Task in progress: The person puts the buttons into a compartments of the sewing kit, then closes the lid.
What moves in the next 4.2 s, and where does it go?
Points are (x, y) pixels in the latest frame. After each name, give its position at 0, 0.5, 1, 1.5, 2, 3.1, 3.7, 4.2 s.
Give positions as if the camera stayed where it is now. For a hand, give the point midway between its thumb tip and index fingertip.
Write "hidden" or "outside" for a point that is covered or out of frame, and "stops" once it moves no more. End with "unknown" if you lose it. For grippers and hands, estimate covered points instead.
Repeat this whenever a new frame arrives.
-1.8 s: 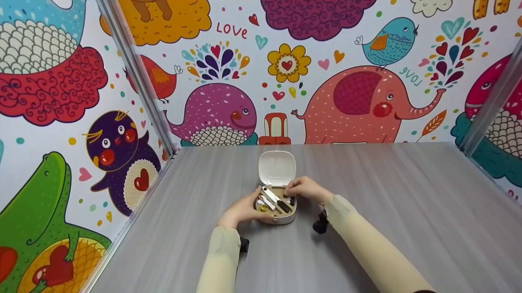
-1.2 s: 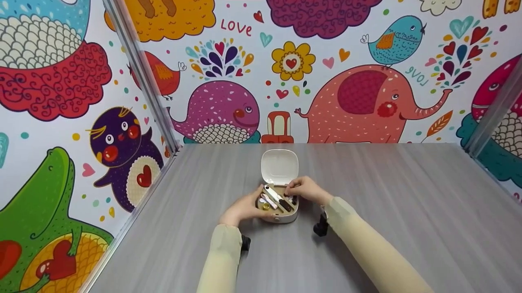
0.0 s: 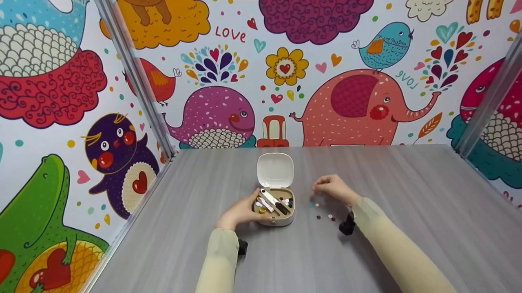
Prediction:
right hand: (313, 192) (323, 201) (318, 206) (317, 208) (318, 210) (321, 206) (322, 203) (323, 198)

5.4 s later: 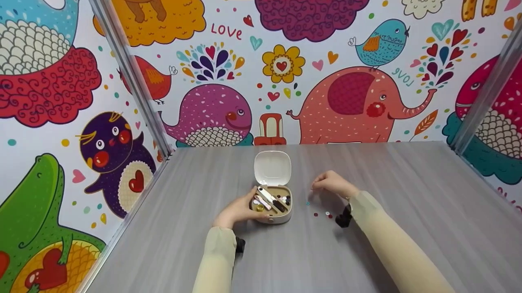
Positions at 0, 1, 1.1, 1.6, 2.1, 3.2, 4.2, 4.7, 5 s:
pale pink button: (311, 191) (298, 189) (296, 189) (290, 190) (284, 194) stops
right hand: (312, 192) (298, 194) (296, 195) (290, 195) (284, 197) (283, 198) (296, 192) (314, 196) (318, 201)

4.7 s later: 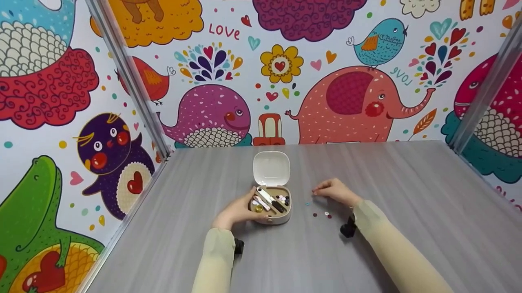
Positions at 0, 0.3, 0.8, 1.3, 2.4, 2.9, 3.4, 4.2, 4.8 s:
white button: (326, 213) (326, 213) (326, 213) (325, 213) (326, 209) (325, 207) (325, 207) (321, 201) (303, 192)
right hand: (314, 197) (317, 201) (324, 215) (325, 217) (328, 210) (325, 209) (325, 209) (321, 204) (303, 194)

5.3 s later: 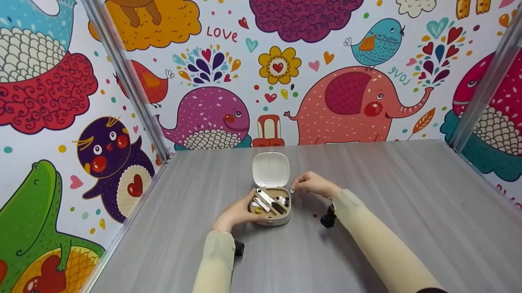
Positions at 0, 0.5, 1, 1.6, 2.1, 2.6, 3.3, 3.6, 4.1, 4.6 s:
white button: (292, 190) (287, 193) (284, 194) stops
right hand: (293, 193) (287, 196) (284, 197) (284, 198) (284, 198) (284, 199) (285, 195) (286, 197) (286, 197) (289, 193)

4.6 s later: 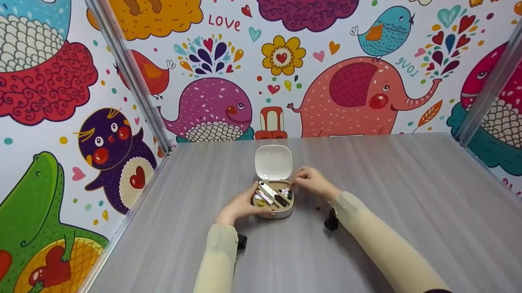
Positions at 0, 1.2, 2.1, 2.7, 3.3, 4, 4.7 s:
red button: hidden (330, 212) (330, 211) (332, 211) (332, 208) (329, 200) (314, 190)
right hand: (292, 186) (328, 213) (330, 215) (332, 215) (332, 209) (328, 202) (313, 193)

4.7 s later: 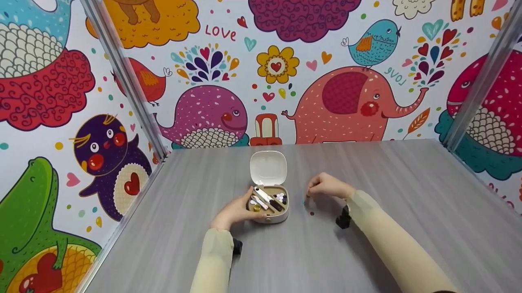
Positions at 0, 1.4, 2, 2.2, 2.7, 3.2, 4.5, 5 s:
red button: (308, 195) (283, 188) (282, 189) (282, 189) (281, 190) (282, 190) hidden hidden
right hand: (307, 198) (284, 193) (283, 194) (282, 193) (283, 194) (282, 195) (301, 194) (303, 205)

